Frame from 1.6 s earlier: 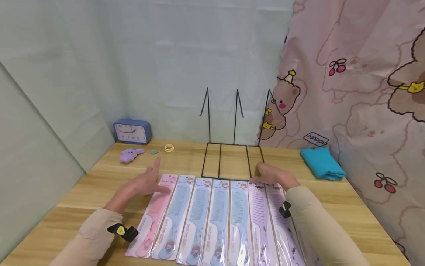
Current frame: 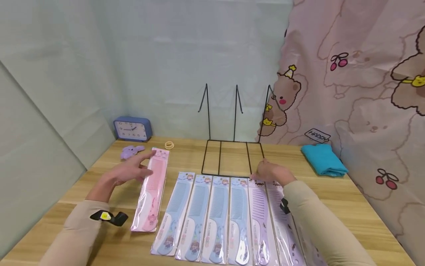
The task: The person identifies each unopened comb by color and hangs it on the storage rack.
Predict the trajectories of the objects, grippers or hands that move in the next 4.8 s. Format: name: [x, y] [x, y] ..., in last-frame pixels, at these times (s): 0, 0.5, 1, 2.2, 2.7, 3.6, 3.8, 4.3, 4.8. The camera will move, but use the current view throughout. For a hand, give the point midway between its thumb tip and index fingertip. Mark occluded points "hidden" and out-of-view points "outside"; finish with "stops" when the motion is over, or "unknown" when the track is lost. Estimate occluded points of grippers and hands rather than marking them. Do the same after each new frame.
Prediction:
pink packaged comb: [151, 189] [188, 162] [198, 152] [200, 123] stops
blue packaged comb: [175, 212] [175, 212] [175, 212] [175, 212] [175, 212] [175, 212] [175, 212] [171, 211] [167, 207]
left hand: [147, 162] [172, 135] [184, 128] [185, 114] [178, 123] [176, 174] [174, 179] [176, 185] [175, 186]

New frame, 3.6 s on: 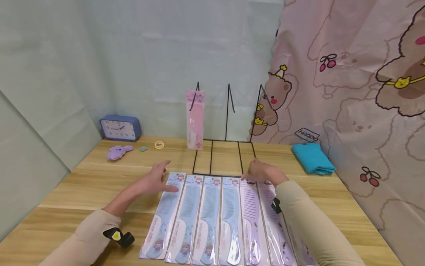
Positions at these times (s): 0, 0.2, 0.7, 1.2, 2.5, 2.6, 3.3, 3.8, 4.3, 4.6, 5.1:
blue packaged comb: [164, 214] [164, 214] [162, 213] [158, 208] [214, 166] [218, 164] [224, 153] [226, 141] [227, 128] [225, 124] [227, 124]
left hand: [167, 174] [165, 180] [167, 186] [166, 187] [211, 150] [215, 148] [221, 139] [218, 128] [220, 123] [218, 125] [210, 131]

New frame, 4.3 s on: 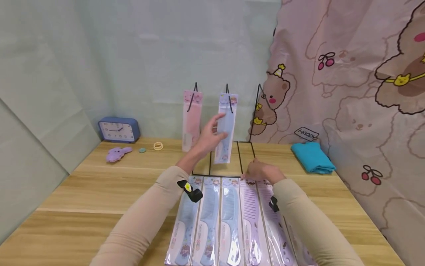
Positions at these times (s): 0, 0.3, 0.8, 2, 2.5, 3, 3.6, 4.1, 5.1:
blue packaged comb: [185, 219] [185, 219] [185, 219] [185, 219] [184, 218] [182, 219] [175, 214] [187, 196] [227, 162]
left hand: [219, 123] [216, 125] [208, 131] [186, 179] [187, 186] [185, 190] [174, 184] [183, 166] [219, 136]

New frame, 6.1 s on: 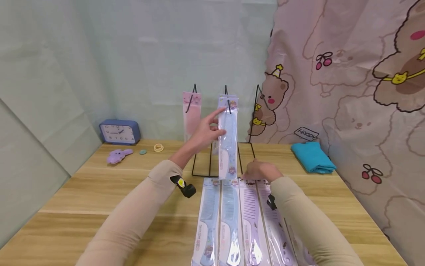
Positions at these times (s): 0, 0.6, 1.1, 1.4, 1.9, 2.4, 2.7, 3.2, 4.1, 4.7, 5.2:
blue packaged comb: [228, 138] [227, 133] [225, 128] [223, 125] stops
blue packaged comb: [207, 220] [207, 220] [207, 220] [207, 220] [207, 220] [207, 220] [207, 220] [207, 221] [201, 218] [195, 215] [205, 187]
left hand: [219, 119] [217, 115] [217, 118] [215, 127] [208, 144] [207, 168] [205, 182] [206, 188] [205, 192] [198, 193] [202, 167]

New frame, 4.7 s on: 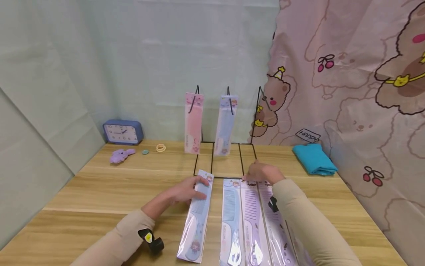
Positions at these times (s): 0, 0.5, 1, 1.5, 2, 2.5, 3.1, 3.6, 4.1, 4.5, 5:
blue packaged comb: [197, 214] [207, 187] [219, 171] [227, 158] [226, 155] [227, 139] [227, 133] [226, 127] stops
left hand: [199, 193] [204, 167] [213, 152] [219, 138] [219, 135] [218, 123] [218, 119] [218, 122] [213, 128] [218, 148] [222, 173]

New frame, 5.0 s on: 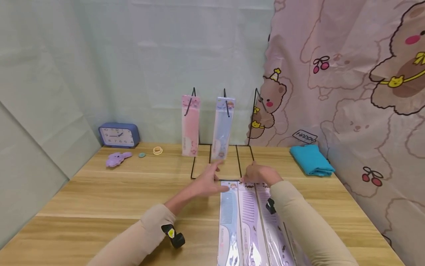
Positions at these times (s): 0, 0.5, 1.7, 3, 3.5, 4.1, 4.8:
blue packaged comb: [229, 224] [229, 224] [217, 224] [216, 200] [226, 166] [227, 158] [224, 138]
left hand: [219, 175] [223, 191] [218, 196] [214, 179] [216, 149] [216, 140] [213, 126]

